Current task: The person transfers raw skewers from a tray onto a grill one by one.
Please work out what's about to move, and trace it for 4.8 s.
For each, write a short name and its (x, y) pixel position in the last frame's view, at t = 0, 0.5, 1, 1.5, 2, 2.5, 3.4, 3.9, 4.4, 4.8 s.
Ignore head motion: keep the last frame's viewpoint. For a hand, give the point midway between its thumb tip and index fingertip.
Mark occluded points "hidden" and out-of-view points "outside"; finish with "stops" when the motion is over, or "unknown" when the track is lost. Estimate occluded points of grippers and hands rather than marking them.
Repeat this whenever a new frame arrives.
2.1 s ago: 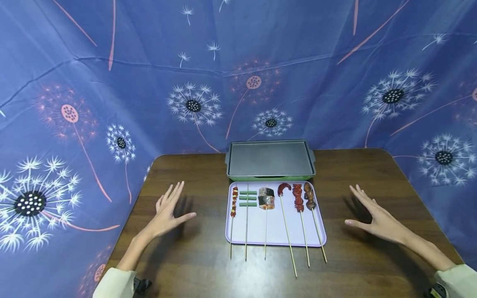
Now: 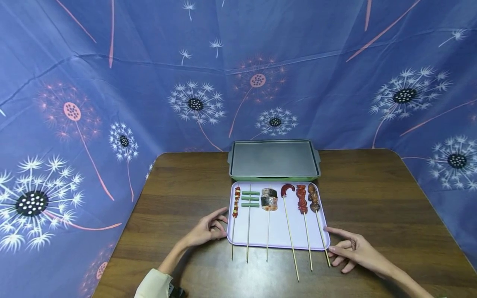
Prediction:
brown meat skewer: (314, 199) (314, 199) (313, 199) (318, 200) (326, 193) (333, 183) (321, 164) (313, 156) (308, 152) (306, 153)
right hand: (335, 241) (330, 246) (330, 247) (336, 248) (341, 241) (347, 229) (337, 210) (329, 198) (323, 190) (322, 189)

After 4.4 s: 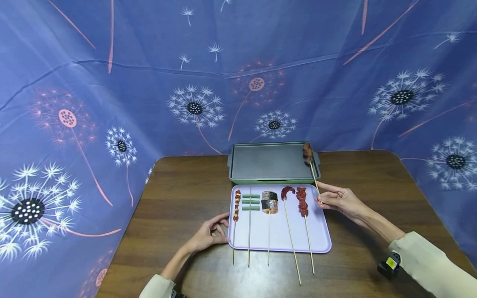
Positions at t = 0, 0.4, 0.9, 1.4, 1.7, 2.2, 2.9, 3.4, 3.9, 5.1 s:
right hand: (324, 193) (323, 191) (323, 192) (329, 211) (331, 227) (331, 252) (324, 255) (320, 256) (318, 259) (323, 260)

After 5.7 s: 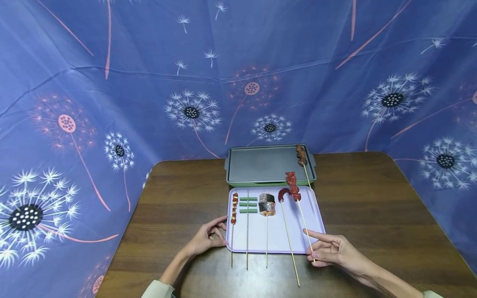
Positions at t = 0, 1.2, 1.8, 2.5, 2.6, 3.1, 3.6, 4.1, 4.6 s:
red meat skewer: (294, 188) (290, 157) stops
right hand: (316, 246) (304, 198) (306, 194) (306, 194) (306, 195) (315, 206) (315, 232) (307, 249) (300, 254)

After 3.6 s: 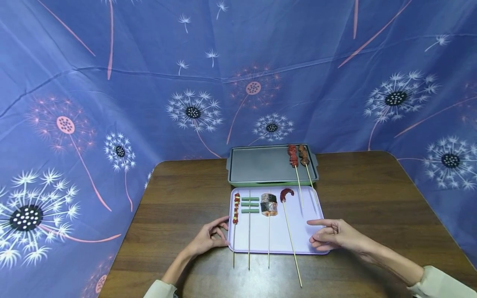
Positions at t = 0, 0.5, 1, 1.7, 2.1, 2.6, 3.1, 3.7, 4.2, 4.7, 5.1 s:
curved red octopus tentacle skewer: (283, 198) (283, 198) (283, 198) (283, 196) (284, 195) (278, 192) (272, 185) (277, 167) (280, 156) stops
right hand: (319, 232) (310, 251) (303, 255) (300, 261) (302, 260) (302, 265) (300, 260) (299, 238) (299, 217) (293, 203) (289, 199)

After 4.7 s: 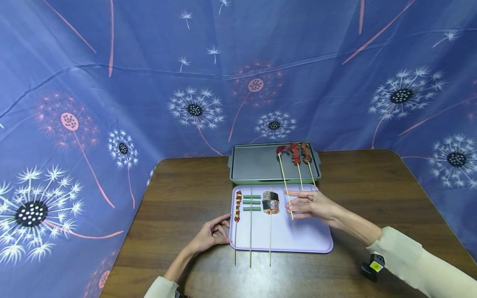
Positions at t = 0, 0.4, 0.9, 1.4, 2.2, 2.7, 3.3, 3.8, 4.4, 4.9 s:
left hand: (234, 230) (234, 230) (234, 230) (234, 230) (234, 231) (234, 231) (234, 237) (237, 245) (241, 249) (241, 249)
right hand: (294, 202) (291, 197) (289, 195) (290, 196) (317, 211) (340, 215) (335, 219) stops

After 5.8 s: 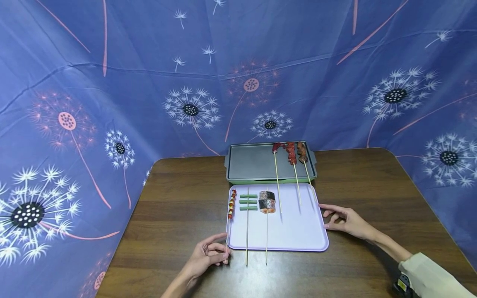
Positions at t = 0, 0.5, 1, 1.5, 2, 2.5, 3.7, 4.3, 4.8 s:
thin red and yellow mixed skewer: (232, 206) (220, 200) (217, 185) (225, 173) (231, 163) stops
left hand: (231, 247) (221, 241) (221, 225) (229, 210) (234, 194) (235, 192) (229, 212) (241, 248) (250, 256)

